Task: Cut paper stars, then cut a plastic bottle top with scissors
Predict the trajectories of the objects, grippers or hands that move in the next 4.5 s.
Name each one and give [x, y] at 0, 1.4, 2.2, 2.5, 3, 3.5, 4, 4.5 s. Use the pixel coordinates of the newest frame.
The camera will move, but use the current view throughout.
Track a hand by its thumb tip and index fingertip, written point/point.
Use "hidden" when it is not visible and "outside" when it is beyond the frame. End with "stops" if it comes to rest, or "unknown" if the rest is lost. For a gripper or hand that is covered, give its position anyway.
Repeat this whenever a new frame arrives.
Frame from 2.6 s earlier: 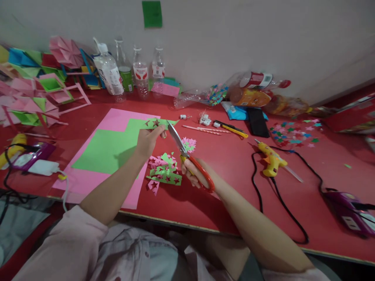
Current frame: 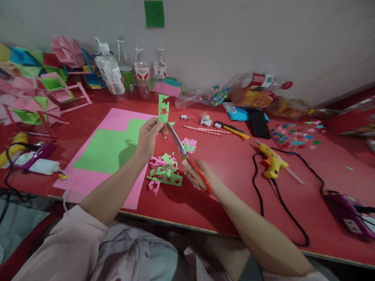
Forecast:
green paper strip with star cutouts: [163, 109] [168, 112] [167, 111] [167, 113] [165, 114] stops
left hand: [162, 122]/[162, 128] [164, 125]/[164, 131] [164, 125]/[164, 131] [162, 123]/[162, 129] [167, 126]/[164, 133] stops

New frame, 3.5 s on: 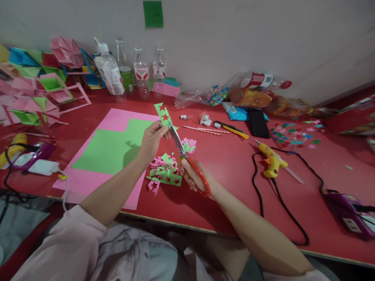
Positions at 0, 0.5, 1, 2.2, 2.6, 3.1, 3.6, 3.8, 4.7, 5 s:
green paper strip with star cutouts: [163, 116] [164, 116] [165, 117] [175, 117] [174, 124] [176, 127] stops
left hand: [167, 127]/[164, 134] [167, 127]/[164, 135] [168, 127]/[165, 134] [164, 124]/[163, 129] [160, 122]/[160, 127] [162, 123]/[163, 130] stops

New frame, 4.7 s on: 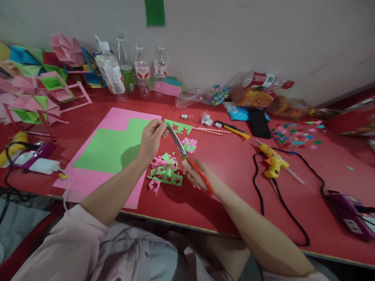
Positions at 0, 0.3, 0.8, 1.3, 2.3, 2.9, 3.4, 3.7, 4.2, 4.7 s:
green paper strip with star cutouts: [179, 128] [179, 128] [179, 128] [178, 128] [178, 123] [177, 126] [177, 125] [178, 116] stops

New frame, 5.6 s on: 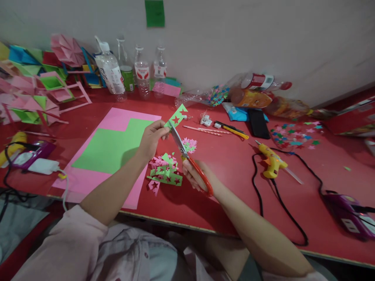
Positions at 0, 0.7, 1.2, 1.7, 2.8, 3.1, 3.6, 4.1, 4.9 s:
green paper strip with star cutouts: [177, 117] [176, 129] [167, 119] [168, 120] [167, 120] [168, 122] [168, 122] [167, 122] [169, 125]
left hand: [169, 128]/[165, 134] [162, 122]/[161, 127] [164, 122]/[163, 127] [164, 124]/[163, 129] [164, 125]/[162, 129] stops

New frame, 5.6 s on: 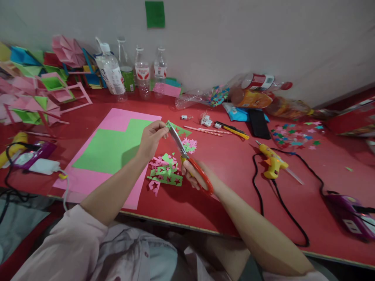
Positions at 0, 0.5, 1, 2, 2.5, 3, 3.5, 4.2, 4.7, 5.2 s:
red and yellow scissors: [187, 156] [186, 156] [186, 156] [187, 157] [190, 153] [203, 144] [227, 138] [214, 140] [198, 147] [202, 142]
green paper strip with star cutouts: [179, 130] [180, 130] [179, 129] [178, 130] [174, 131] [186, 148] [202, 141] [191, 146] [174, 162] [174, 162]
left hand: [167, 129]/[166, 133] [167, 128]/[166, 132] [167, 129]/[165, 132] [166, 128]/[163, 132] [165, 129]/[163, 132] [180, 142]/[177, 144] [181, 145]/[181, 150] [169, 141]/[170, 144] [154, 137]/[159, 134] [164, 151]/[163, 155]
right hand: [181, 157]/[185, 172] [180, 157]/[183, 172] [177, 158]/[185, 171] [179, 158]/[186, 173] [182, 155]/[188, 169] [187, 153]/[194, 159] [208, 142]/[210, 147] [199, 151]/[202, 154] [185, 151]/[195, 158] [191, 147]/[199, 154]

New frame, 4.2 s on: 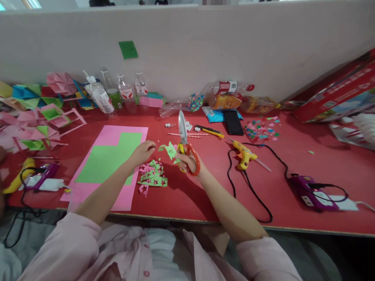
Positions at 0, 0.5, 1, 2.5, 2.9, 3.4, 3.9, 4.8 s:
red and yellow scissors: [185, 144] [176, 151] [179, 147] [187, 149] [186, 148] [185, 148] [186, 148] [194, 141]
green paper strip with star cutouts: [171, 151] [160, 166] [160, 166] [162, 170] [161, 171] hidden hidden hidden
pile of pink and green paper scraps: [152, 176] [152, 176] [152, 176] [155, 178] [154, 180] [184, 215] [176, 233] [176, 233]
left hand: [154, 148]/[156, 151] [142, 146]/[147, 143] [152, 158]/[152, 160] [159, 166]/[164, 162] [159, 164]/[162, 156] [185, 197]/[192, 192] [171, 177]/[173, 164] [206, 222]/[211, 210]
right hand: [174, 155]/[178, 156] [166, 156]/[175, 161] [170, 152]/[178, 157] [190, 156]/[189, 153] [186, 156]/[186, 150] [187, 156]/[187, 152] [188, 155]/[187, 151] [192, 151]/[193, 149]

